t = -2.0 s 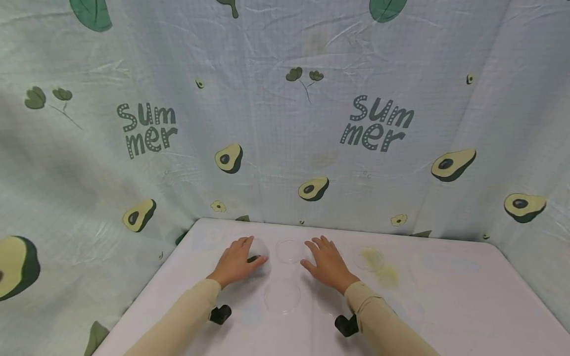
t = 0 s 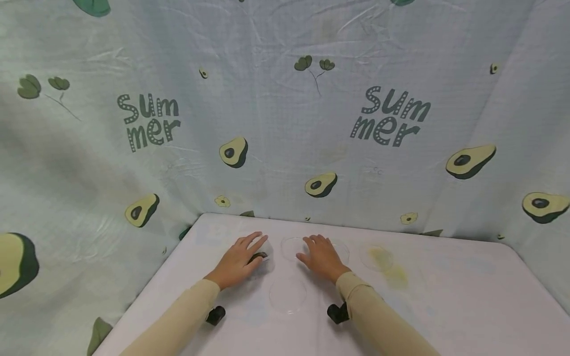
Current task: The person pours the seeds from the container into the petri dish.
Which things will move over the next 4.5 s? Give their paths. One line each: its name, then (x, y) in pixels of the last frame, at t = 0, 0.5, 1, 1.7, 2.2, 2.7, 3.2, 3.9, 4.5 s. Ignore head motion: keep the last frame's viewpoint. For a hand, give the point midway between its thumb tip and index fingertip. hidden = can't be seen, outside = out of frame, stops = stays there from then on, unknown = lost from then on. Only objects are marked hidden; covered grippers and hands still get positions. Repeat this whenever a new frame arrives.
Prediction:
left hand: (261, 247) (261, 247) (261, 247) (261, 248) (260, 248) (261, 248) (259, 247) (247, 255) (249, 256)

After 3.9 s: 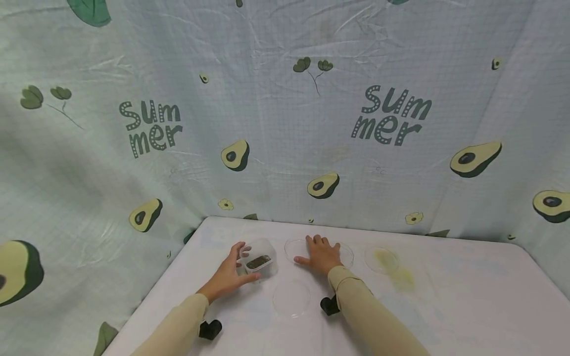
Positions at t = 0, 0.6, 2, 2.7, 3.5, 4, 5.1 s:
clear plastic seed container: (259, 258) (259, 256) (269, 245) (274, 240) (277, 239) (281, 239) (285, 239)
left hand: (250, 258) (252, 258) (259, 246) (266, 240) (273, 238) (275, 236) (281, 238)

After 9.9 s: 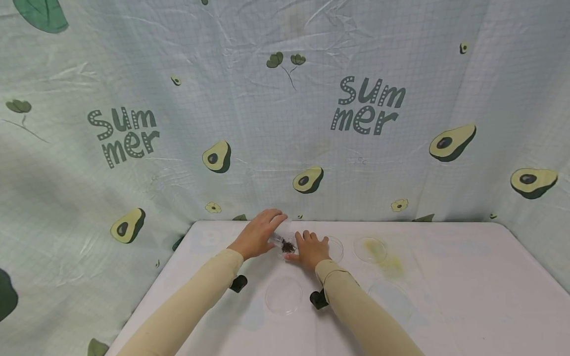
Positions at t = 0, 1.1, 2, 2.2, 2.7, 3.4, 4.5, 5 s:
clear plastic seed container: (281, 232) (279, 230) (265, 231) (263, 231) (257, 232) (255, 236) stops
left hand: (277, 231) (274, 229) (259, 229) (255, 230) (251, 232) (247, 234) stops
right hand: (287, 246) (288, 245) (285, 242) (286, 242) (286, 243) (287, 251) (283, 263) (278, 274)

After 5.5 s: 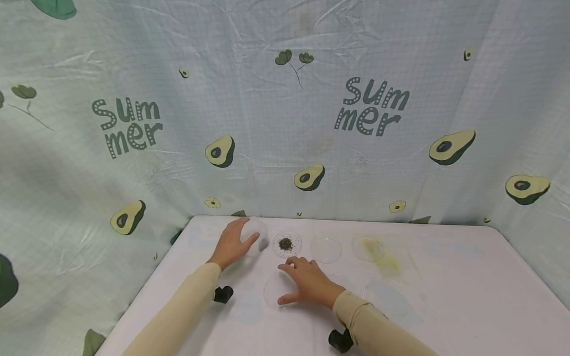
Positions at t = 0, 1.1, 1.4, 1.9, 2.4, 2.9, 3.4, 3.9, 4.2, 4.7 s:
clear round petri dish lid: (281, 292) (283, 290) (284, 287) (287, 281) (288, 276) (289, 271) (291, 267) (291, 261) (291, 258) (292, 253)
right hand: (274, 284) (275, 292) (276, 288) (279, 281) (280, 275) (281, 270) (283, 265) (284, 260) (283, 257) (284, 254)

